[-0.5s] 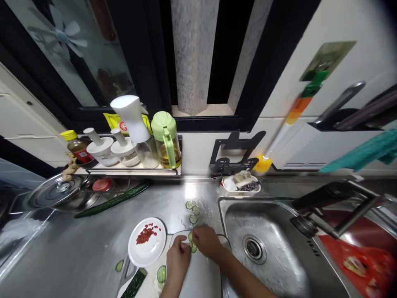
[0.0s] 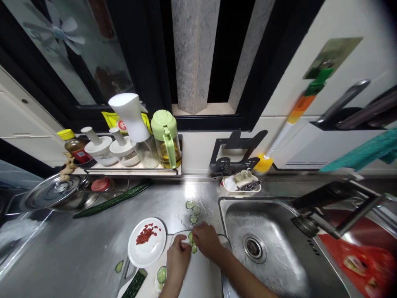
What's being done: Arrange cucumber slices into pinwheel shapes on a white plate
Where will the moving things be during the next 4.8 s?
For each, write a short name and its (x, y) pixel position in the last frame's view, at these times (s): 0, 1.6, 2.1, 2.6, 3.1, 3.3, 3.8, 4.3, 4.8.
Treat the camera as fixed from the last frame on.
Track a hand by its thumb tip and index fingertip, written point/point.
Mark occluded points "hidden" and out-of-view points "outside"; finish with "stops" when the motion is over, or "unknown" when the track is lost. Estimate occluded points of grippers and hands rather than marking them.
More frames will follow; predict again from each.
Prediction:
cucumber slice: hidden (163, 273) (164, 272) (162, 276) (185, 285) (191, 283) (202, 278) (206, 269) (207, 269)
left hand: (186, 245)/(187, 239) (158, 276)/(160, 267) (157, 276)/(161, 265) (156, 276)/(159, 277) (184, 283)/(180, 286) (190, 277)/(187, 284) (200, 271)/(196, 267) (198, 269)/(201, 272) (199, 268)/(203, 268)
right hand: (195, 233)/(195, 237) (204, 279)/(202, 287) unknown

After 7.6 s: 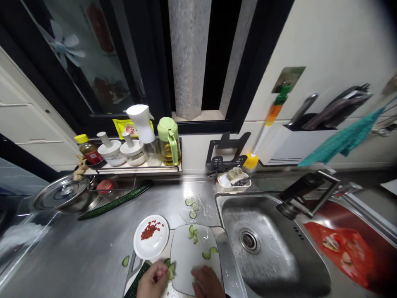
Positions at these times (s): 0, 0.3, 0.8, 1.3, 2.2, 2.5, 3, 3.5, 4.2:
cucumber slice: (172, 271) (189, 279) (201, 275) (209, 255) stops
left hand: (171, 268)/(166, 274) (186, 272)/(183, 278) (203, 272)/(199, 268) (205, 253)/(205, 257) (205, 246)/(207, 250) (205, 247)/(207, 246) (205, 246)/(207, 247) (205, 246)/(207, 250) (204, 253)/(209, 252)
right hand: (197, 280)/(191, 269) (193, 274)/(191, 277) (206, 280)/(202, 282) (215, 262)/(214, 265) (215, 258)/(213, 260) (215, 258)/(213, 257) (212, 267)/(209, 261) (215, 266)/(210, 261) (214, 264)/(211, 257)

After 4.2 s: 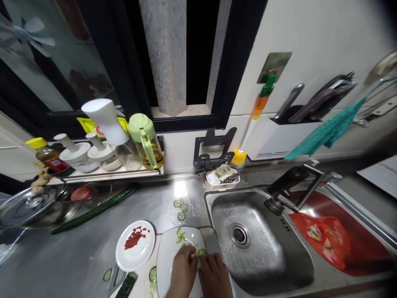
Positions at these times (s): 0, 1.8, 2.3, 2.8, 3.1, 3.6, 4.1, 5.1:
cucumber slice: hidden (154, 272) (154, 272) (160, 283) (173, 291) (182, 279) (183, 283) (183, 284)
left hand: (192, 257)/(197, 255) (149, 277)/(150, 268) (150, 276)/(151, 279) (160, 282)/(156, 287) (171, 283)/(170, 291) (181, 275)/(181, 269) (175, 277)/(179, 281) (176, 276)/(182, 281)

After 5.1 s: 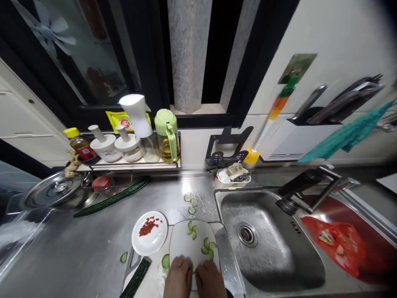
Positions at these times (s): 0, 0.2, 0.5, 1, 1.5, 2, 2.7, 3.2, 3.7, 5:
cucumber slice: hidden hidden hidden hidden (166, 260) (166, 260) (166, 262) (166, 263) (164, 267) (191, 272)
left hand: (187, 265)/(193, 270) (187, 266)/(193, 271) (187, 267)/(194, 271) (180, 263)/(185, 267) (164, 264)/(163, 256) (164, 264)/(165, 259) (164, 266)/(164, 269) (164, 267)/(164, 267) (163, 266)/(160, 271) (190, 272)/(187, 274)
right hand: (202, 272)/(197, 275) (201, 272)/(197, 276) (201, 273)/(197, 277) (203, 269)/(198, 276) (205, 274)/(200, 281) (206, 275)/(202, 283) (206, 277)/(202, 283) (206, 275)/(201, 281) (204, 273)/(200, 278) (198, 265)/(194, 267)

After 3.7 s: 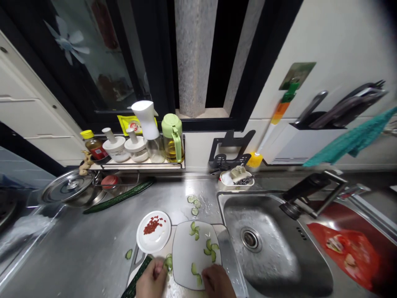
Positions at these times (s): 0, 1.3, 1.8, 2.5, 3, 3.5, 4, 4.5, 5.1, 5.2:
cucumber slice: (167, 266) (193, 271) (194, 272) (194, 272) (195, 273) (195, 273) (195, 274) (192, 277) stops
left hand: (166, 264)/(164, 269) (192, 272)/(190, 274) (189, 277)/(190, 279) (189, 276)/(191, 282) (189, 275)/(193, 280) (190, 279)/(195, 283) (189, 276)/(195, 282) (167, 267)/(169, 263) stops
right hand: (206, 274)/(202, 279) (200, 265)/(196, 267) (198, 264)/(197, 268) (200, 266)/(194, 265) (197, 265)/(195, 269) (197, 267)/(195, 268) (197, 267)/(195, 269) (213, 275)/(208, 278) (213, 281)/(209, 284) (213, 282)/(208, 284)

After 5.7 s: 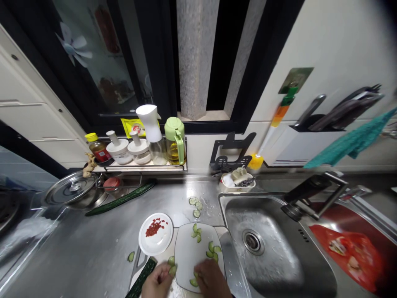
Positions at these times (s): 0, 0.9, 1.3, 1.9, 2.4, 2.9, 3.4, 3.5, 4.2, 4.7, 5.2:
cucumber slice: (173, 270) (187, 264) (184, 257) (182, 253) stops
cucumber slice: hidden hidden hidden hidden hidden hidden (171, 262) (171, 262) (173, 264) (178, 276) (181, 273)
left hand: (175, 269)/(172, 272) (185, 258)/(183, 257) (185, 258)/(182, 256) (177, 253)/(177, 261) (176, 252)/(177, 246) (177, 252)/(177, 248) (167, 262)/(167, 254) (167, 266)/(166, 258) (168, 266)/(171, 267) (178, 274)/(176, 280) (184, 266)/(181, 270)
right hand: (201, 278)/(195, 272) (193, 265)/(190, 266) (194, 255)/(192, 259) (192, 246)/(188, 250) (192, 246)/(187, 248) (191, 247)/(186, 249) (194, 257)/(190, 257) (196, 264)/(192, 264) (200, 281)/(195, 277) (184, 278)/(180, 275) (187, 278)/(183, 279)

